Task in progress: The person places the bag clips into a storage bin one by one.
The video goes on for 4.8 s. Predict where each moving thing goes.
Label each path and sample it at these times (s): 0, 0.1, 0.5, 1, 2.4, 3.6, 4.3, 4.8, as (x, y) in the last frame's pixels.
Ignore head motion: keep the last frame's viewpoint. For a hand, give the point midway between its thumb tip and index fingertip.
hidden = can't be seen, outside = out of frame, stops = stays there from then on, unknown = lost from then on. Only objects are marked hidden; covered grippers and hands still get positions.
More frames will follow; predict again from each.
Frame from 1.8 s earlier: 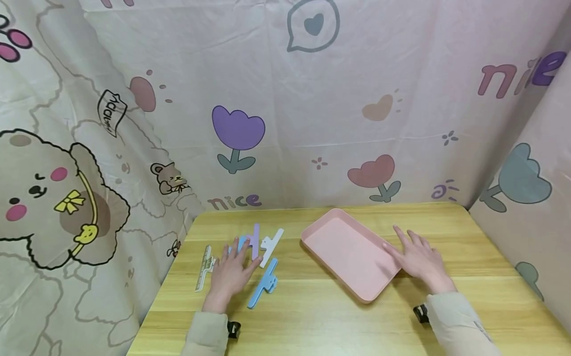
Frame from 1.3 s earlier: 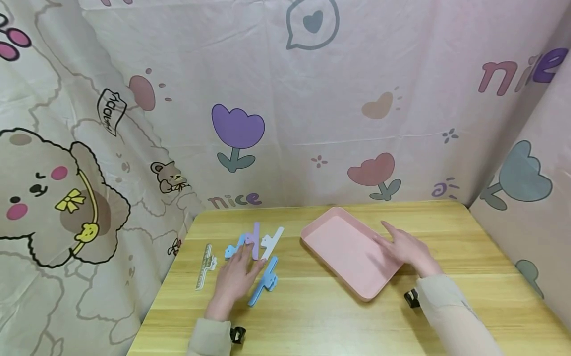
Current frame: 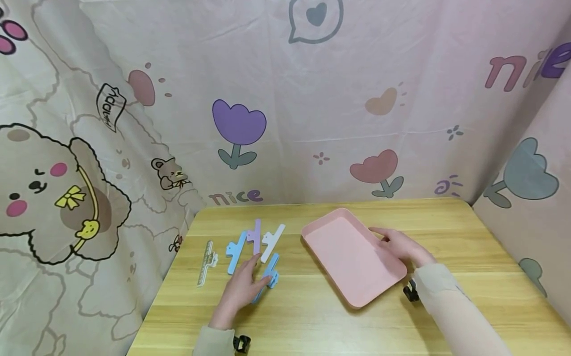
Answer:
pink plastic tray: (352, 257) (352, 258) (350, 262) (345, 263) stops
blue bag clip: (269, 275) (269, 275) (268, 273) (269, 272) (274, 262) (275, 261) (276, 261) (269, 257)
left hand: (259, 267) (258, 268) (262, 273) (264, 278) (268, 271) (265, 267) (265, 266) (257, 262)
right hand: (370, 237) (370, 238) (369, 244) (367, 249) stops

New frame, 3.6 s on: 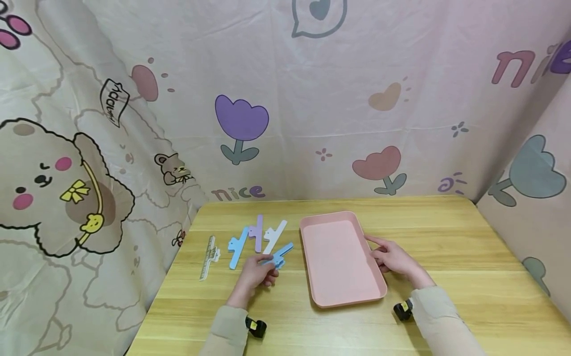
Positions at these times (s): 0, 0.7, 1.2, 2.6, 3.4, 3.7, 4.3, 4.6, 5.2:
pink plastic tray: (342, 259) (342, 259) (342, 259) (325, 258) stops
blue bag clip: (277, 257) (277, 257) (270, 253) (296, 244) (327, 249) (332, 247) (343, 256) stops
left hand: (267, 263) (266, 262) (259, 258) (281, 239) (317, 241) (322, 240) (333, 249) (335, 249) (330, 246)
right hand: (364, 246) (364, 247) (364, 247) (352, 251) stops

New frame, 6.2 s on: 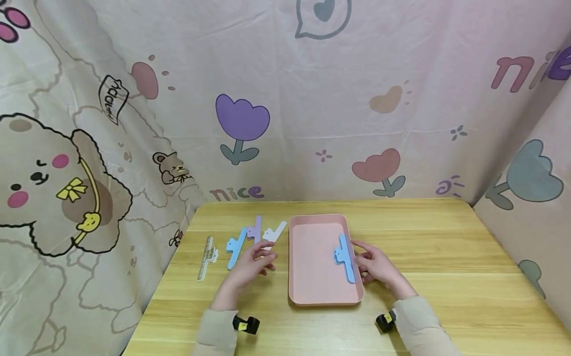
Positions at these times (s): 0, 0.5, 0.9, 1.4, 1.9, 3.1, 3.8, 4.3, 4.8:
left hand: (269, 252) (237, 255) (221, 247) (211, 241) (217, 244) (230, 249) stops

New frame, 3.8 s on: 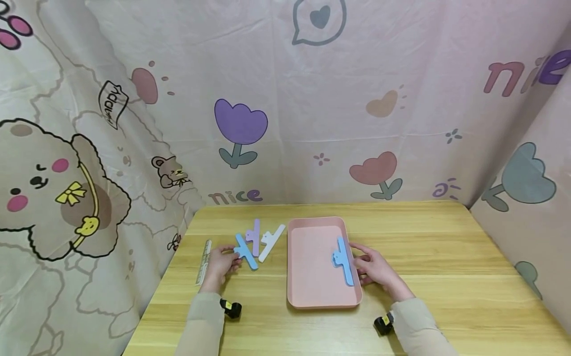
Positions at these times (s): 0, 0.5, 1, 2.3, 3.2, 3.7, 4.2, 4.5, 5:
blue bag clip: (244, 251) (241, 252) (242, 250) (295, 242) (311, 235) (318, 238) (322, 242) (325, 244) (330, 244)
left hand: (229, 253) (225, 254) (226, 253) (280, 239) (300, 232) (308, 233) (313, 238) (315, 240) (317, 241)

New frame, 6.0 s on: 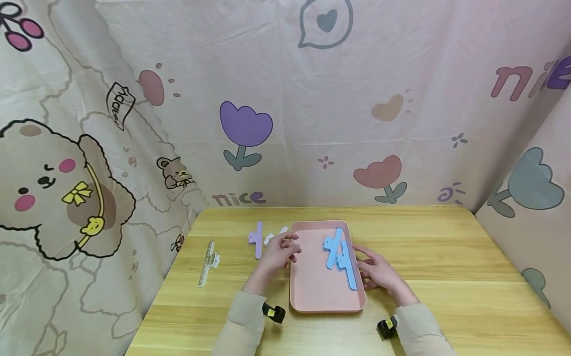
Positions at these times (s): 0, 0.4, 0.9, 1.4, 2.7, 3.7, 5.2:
left hand: (293, 243) (266, 248) (240, 246) (237, 241) (244, 243) (242, 248) (254, 242)

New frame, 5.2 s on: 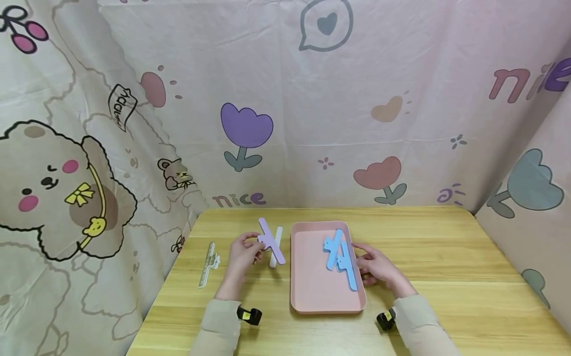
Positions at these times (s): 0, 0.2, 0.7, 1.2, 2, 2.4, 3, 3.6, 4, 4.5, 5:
purple bag clip: (269, 241) (276, 240) (302, 249) (325, 263) (325, 275) (326, 276) (331, 279) (336, 284) stops
left hand: (255, 242) (263, 242) (289, 250) (312, 265) (314, 275) (316, 277) (321, 281) (327, 286) (319, 276) (298, 263) (270, 255)

